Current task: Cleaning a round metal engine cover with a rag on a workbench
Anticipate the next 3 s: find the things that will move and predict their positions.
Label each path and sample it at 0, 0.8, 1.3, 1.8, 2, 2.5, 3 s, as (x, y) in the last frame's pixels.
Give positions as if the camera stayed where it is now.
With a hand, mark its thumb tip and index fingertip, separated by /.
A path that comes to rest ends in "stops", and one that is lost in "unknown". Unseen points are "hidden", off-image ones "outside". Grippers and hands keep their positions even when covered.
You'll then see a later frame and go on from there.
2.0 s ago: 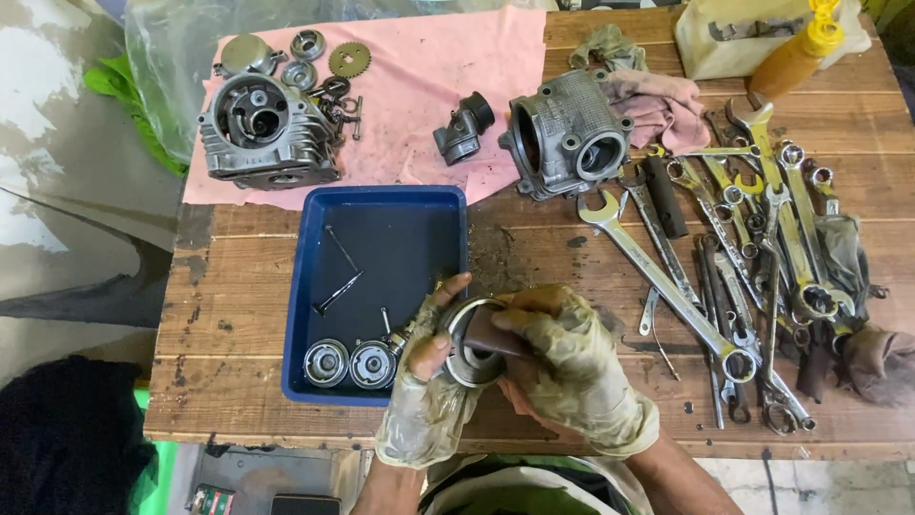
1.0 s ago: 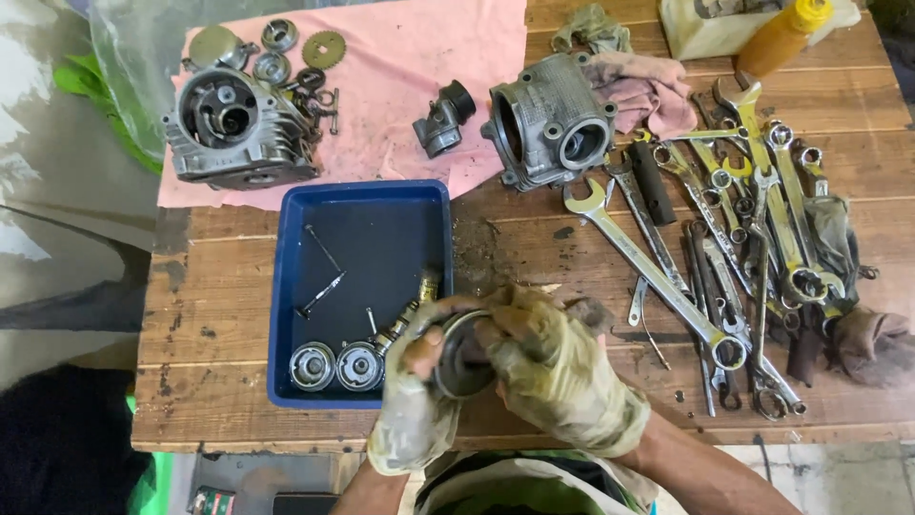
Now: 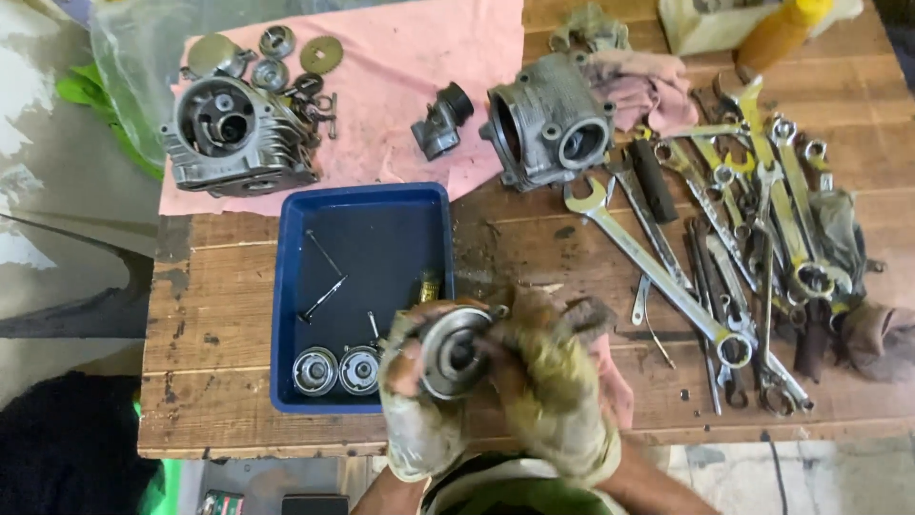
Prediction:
round metal engine cover: (457, 352) (492, 382) (498, 382) (502, 377) (503, 373) (499, 386) (503, 375)
small dark folded piece of sandpaper: (495, 342) hidden hidden (536, 365) (534, 360) (531, 363) (529, 366)
left hand: (414, 349)/(450, 309) (453, 354)/(471, 330) (452, 366)/(492, 330) (468, 356)/(518, 332) (469, 362)/(500, 329) (475, 355)/(497, 329) (477, 343)/(511, 327)
right hand: (497, 356)/(492, 337) (558, 383)/(544, 358) (544, 386)/(508, 349) (544, 358)/(536, 341) (547, 357)/(538, 337) (509, 368)/(499, 359) (528, 360)/(517, 342)

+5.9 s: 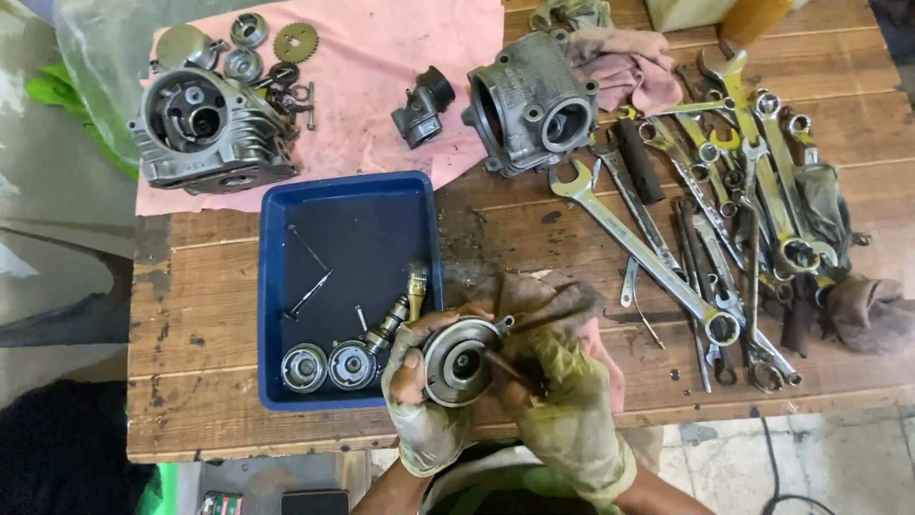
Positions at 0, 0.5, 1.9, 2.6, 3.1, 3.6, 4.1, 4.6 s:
round metal engine cover: (462, 362) (485, 372) (473, 355) (484, 369) (483, 346) (481, 362) (478, 348) (461, 357)
small dark folded piece of sandpaper: (515, 370) hidden (521, 354) (522, 351) (522, 349) (499, 336) (516, 358) (514, 358)
left hand: (415, 360)/(457, 318) (432, 373)/(483, 332) (426, 363)/(463, 325) (444, 330)/(479, 316) (445, 354)/(478, 316) (450, 344)/(483, 319) (446, 364)/(477, 316) (411, 381)/(439, 326)
right hand: (587, 334)/(530, 321) (503, 365)/(492, 348) (521, 354)/(513, 347) (519, 352)/(506, 342) (533, 359)/(520, 350) (516, 338)/(494, 318) (508, 360)/(507, 329) (505, 358)/(501, 334)

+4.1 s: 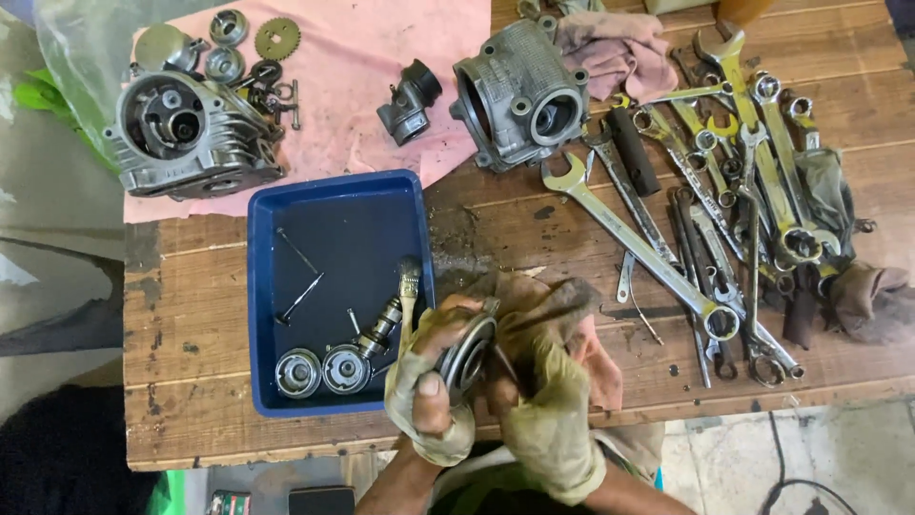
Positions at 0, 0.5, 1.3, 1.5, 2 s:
round metal engine cover: (467, 358) (448, 371) (451, 316) (459, 336) (430, 347)
small dark folded piece of sandpaper: (508, 365) (507, 365) (471, 317) (449, 333) hidden
left hand: (433, 376)/(466, 323) (395, 398)/(424, 338) (413, 301)/(434, 280) (434, 309)/(442, 282) (374, 339)/(455, 305)
right hand: (499, 368)/(499, 334) (497, 365)/(493, 339) (492, 326)/(471, 294) (471, 330)/(453, 313) (521, 298)/(514, 278)

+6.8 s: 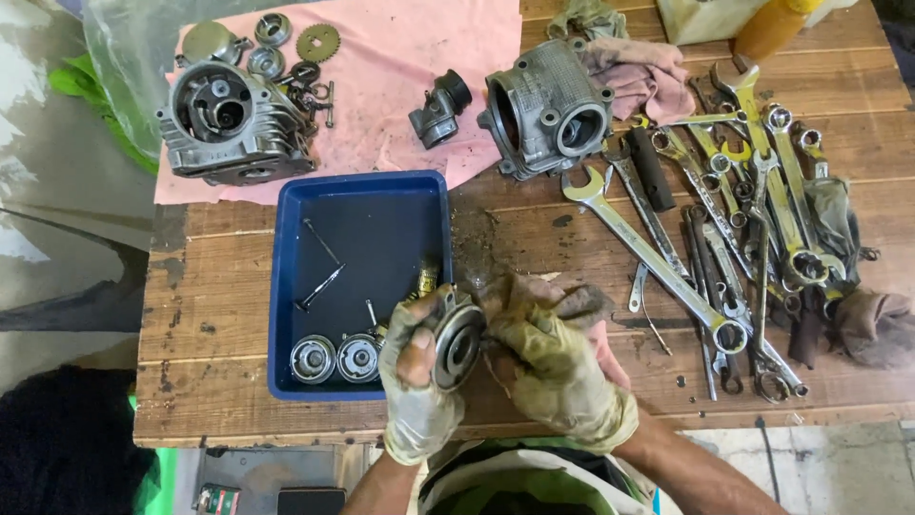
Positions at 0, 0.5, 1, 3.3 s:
round metal engine cover: (457, 345) (467, 356) (480, 358) (480, 341)
small dark folded piece of sandpaper: (497, 343) (501, 344) (505, 344) (509, 325)
left hand: (423, 336)/(435, 308) (452, 332)/(469, 307) (449, 341)/(474, 311) (443, 335)/(458, 304)
right hand: (560, 320)/(507, 314) (498, 356)/(478, 350) (556, 338)/(513, 332) (518, 334)/(500, 324)

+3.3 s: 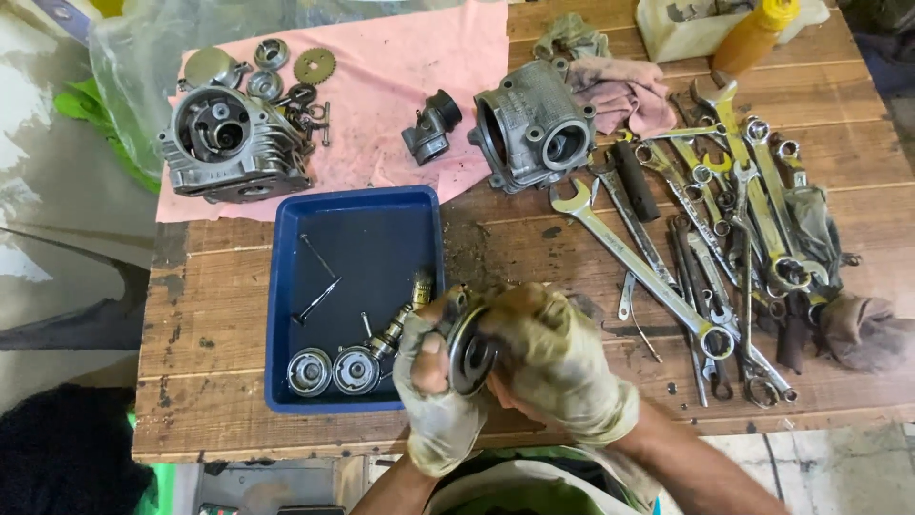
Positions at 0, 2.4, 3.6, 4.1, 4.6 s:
small dark folded piece of sandpaper: (497, 330) (508, 348) (501, 335) (527, 339) (501, 338)
left hand: (435, 342)/(449, 312) (416, 344)/(464, 307) (426, 329)/(422, 327) (468, 379)/(470, 322) (444, 330)/(454, 303)
right hand: (507, 339)/(488, 330) (483, 357)/(508, 374) (515, 331)/(503, 307) (521, 344)/(518, 319) (518, 337)/(503, 314)

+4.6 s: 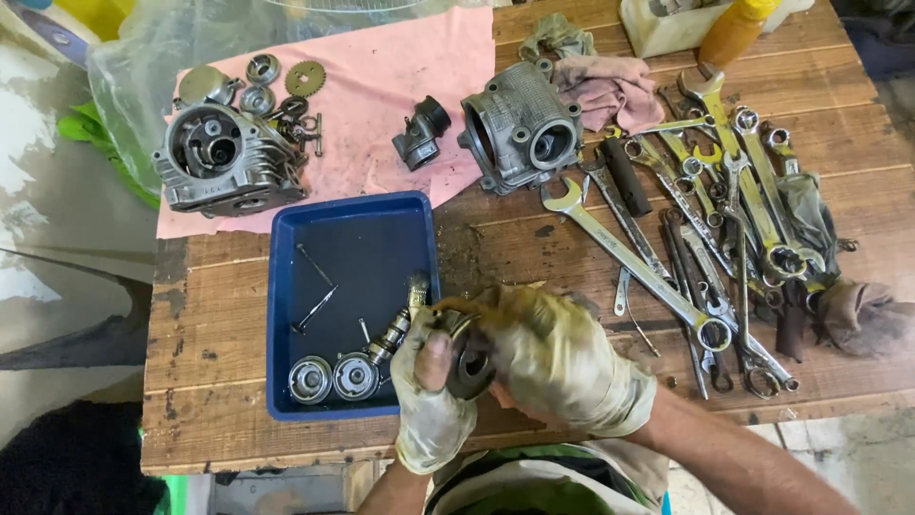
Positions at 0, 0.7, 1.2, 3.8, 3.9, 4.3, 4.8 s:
round metal engine cover: (469, 358) (477, 359) (464, 345) (478, 363) (478, 363) (475, 340) (473, 352)
small dark folded piece of sandpaper: (483, 338) (497, 340) (506, 341) hidden (490, 344) (489, 370) (490, 353)
left hand: (437, 333)/(447, 307) (461, 322)/(481, 303) (449, 369)/(448, 315) (449, 319)/(491, 291) (441, 338)/(450, 304) (416, 312)/(461, 297) (423, 312)/(503, 319)
right hand: (500, 336)/(483, 314) (513, 347)/(489, 350) (520, 342)/(502, 342) (500, 340)/(477, 359) (498, 353)/(482, 338) (498, 379)/(487, 350) (516, 344)/(512, 322)

